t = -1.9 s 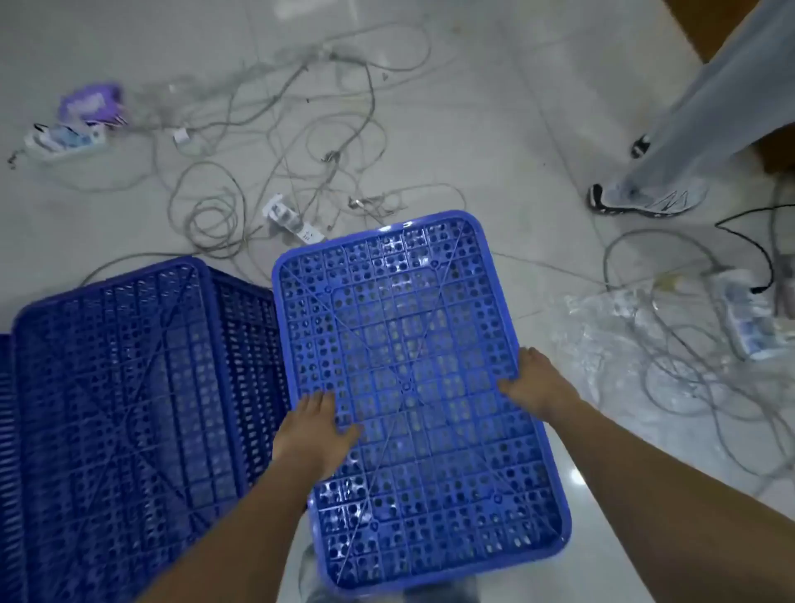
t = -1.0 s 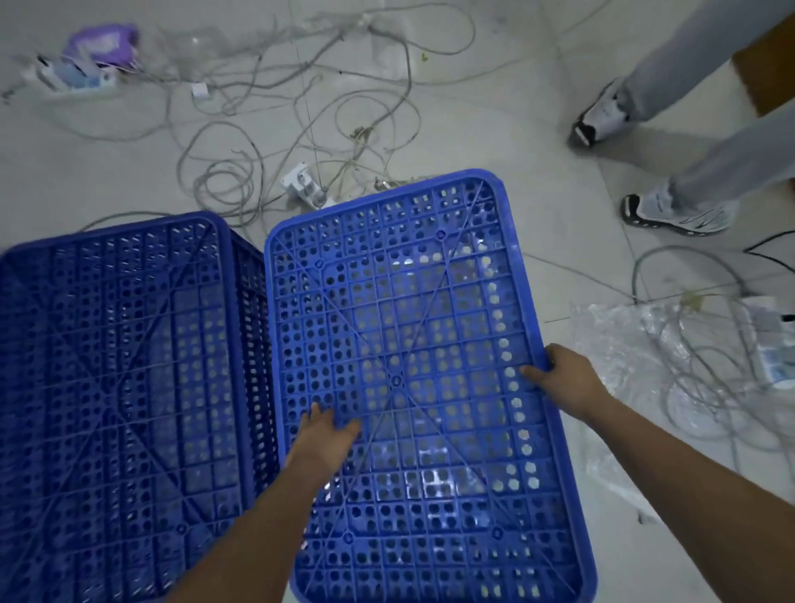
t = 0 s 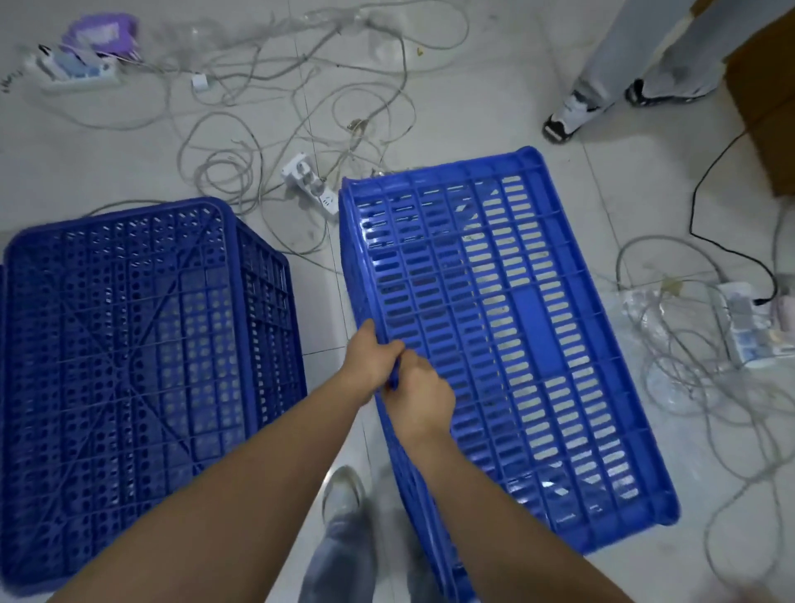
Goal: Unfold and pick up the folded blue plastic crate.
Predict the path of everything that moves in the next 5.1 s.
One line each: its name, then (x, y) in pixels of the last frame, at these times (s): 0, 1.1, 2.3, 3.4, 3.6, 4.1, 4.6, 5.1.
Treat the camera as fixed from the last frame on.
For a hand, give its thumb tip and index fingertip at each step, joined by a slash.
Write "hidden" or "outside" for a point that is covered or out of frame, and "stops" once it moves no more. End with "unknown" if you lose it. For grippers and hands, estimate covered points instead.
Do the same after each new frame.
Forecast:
bright blue plastic crate: (491, 361) (466, 364) (473, 348) (464, 363) (469, 367) (473, 369) (477, 376) (555, 327)
left hand: (398, 340)/(395, 330) (390, 392)/(349, 353) (334, 337)/(321, 343) (332, 467)/(331, 486) (313, 417)/(306, 431) (309, 336)/(275, 346) (326, 344)/(305, 347) (200, 210)/(174, 234)
right hand: (393, 374)/(403, 362) (546, 339)/(541, 362) (480, 503)/(482, 463) (500, 494)/(492, 477) (529, 438)/(525, 422) (642, 380)/(656, 383) (639, 384)/(644, 385) outside

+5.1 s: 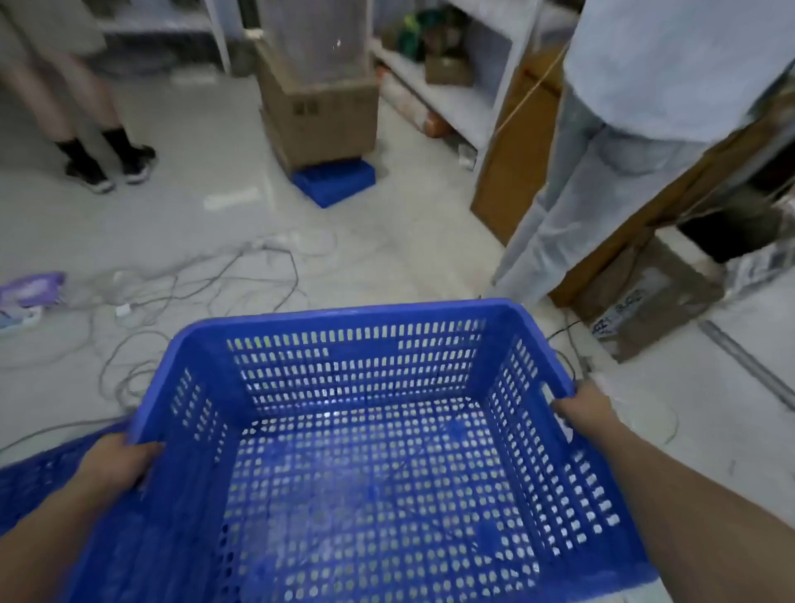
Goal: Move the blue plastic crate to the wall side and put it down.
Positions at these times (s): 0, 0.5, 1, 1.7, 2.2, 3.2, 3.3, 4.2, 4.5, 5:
bright blue plastic crate: (366, 460) (82, 227) hidden hidden hidden hidden hidden hidden hidden hidden
right hand: (552, 408)/(561, 403) (669, 71)/(700, 91) outside unknown

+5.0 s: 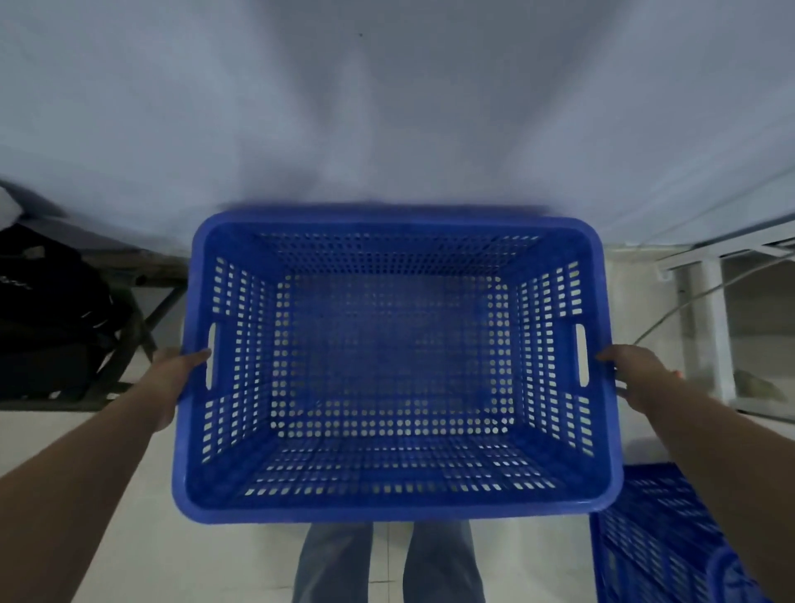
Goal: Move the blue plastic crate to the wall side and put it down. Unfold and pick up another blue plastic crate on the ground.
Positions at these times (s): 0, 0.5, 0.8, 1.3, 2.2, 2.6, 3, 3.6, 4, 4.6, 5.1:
bright blue plastic crate: (395, 363) (392, 360) (391, 361) (425, 338) stops
left hand: (209, 350)/(195, 357) (234, 333)/(234, 342) (246, 326)/(240, 338) (265, 307)/(253, 310) unknown
right hand: (598, 357)/(602, 355) (573, 336)/(571, 335) (566, 336)/(566, 332) (488, 313)/(485, 305) unknown

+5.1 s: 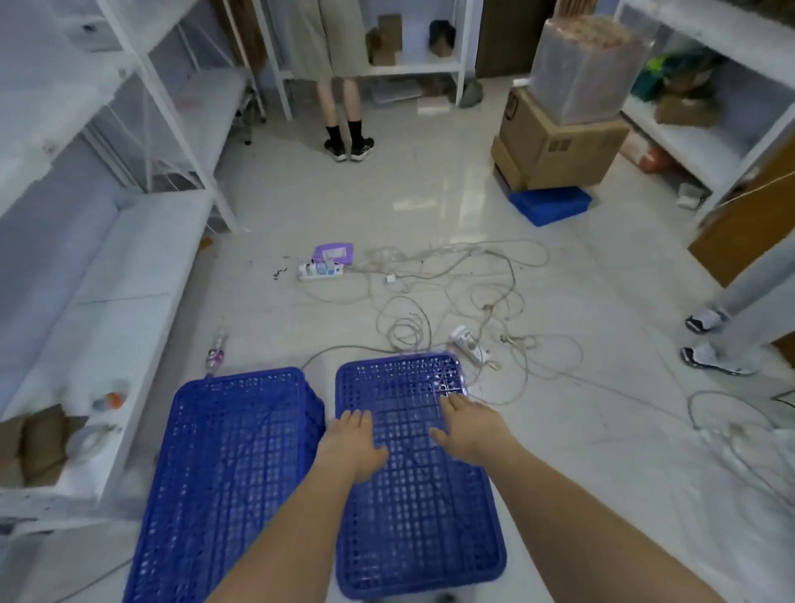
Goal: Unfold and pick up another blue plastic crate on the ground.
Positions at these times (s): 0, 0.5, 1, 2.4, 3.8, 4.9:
dark blue plastic crate: (412, 472) (412, 472) (412, 460) (439, 448) (422, 464) (433, 456)
left hand: (389, 440)/(366, 402) (383, 510)/(365, 486) (362, 499)/(337, 481) (402, 433)/(392, 429) (356, 484)/(347, 465) (375, 444)/(363, 453)
right hand: (431, 421)/(443, 387) (447, 507)/(462, 488) (475, 467)/(483, 467) (394, 453)/(395, 457) (461, 469)/(465, 471) (405, 548)/(413, 524)

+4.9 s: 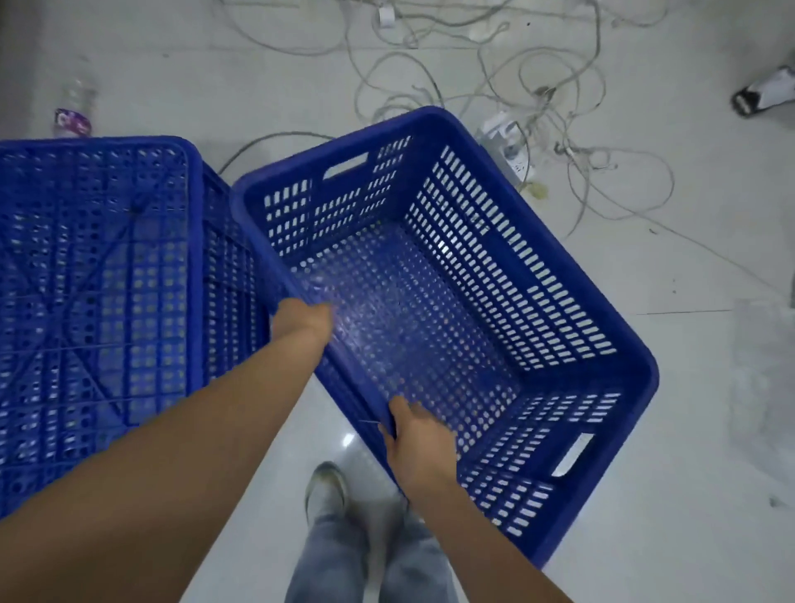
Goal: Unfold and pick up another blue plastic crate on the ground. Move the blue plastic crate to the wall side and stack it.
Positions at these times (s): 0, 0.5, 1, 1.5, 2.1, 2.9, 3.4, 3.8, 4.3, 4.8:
dark blue plastic crate: (441, 329) (448, 322) (431, 353) (430, 357) (425, 359) (570, 337) hidden hidden hidden hidden
left hand: (329, 297)/(306, 308) (372, 418)/(363, 417) (378, 485)/(378, 495) (256, 401)/(261, 419) (272, 344)/(262, 353) outside unknown
right hand: (371, 476)/(390, 442) (486, 456)/(468, 439) (489, 486)/(477, 454) (552, 379)/(553, 376) (596, 364)/(612, 356) outside unknown

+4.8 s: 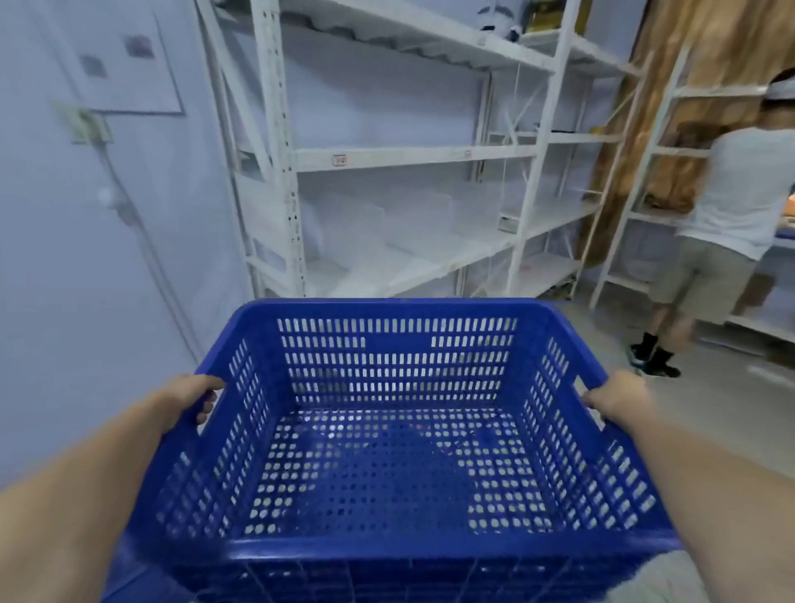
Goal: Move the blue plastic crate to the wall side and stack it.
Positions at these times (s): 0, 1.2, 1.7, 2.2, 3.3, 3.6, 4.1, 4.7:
dark blue plastic crate: (397, 450) outside outside outside (16, 497) stops
left hand: (221, 390)/(209, 397) outside outside outside outside outside outside outside
right hand: (584, 402)/(601, 416) (162, 341)/(169, 343) (124, 342)/(135, 341) (97, 388)/(122, 389) (139, 436)/(162, 432) (136, 431)/(161, 425) (135, 435)/(159, 428) (138, 428)/(161, 423)

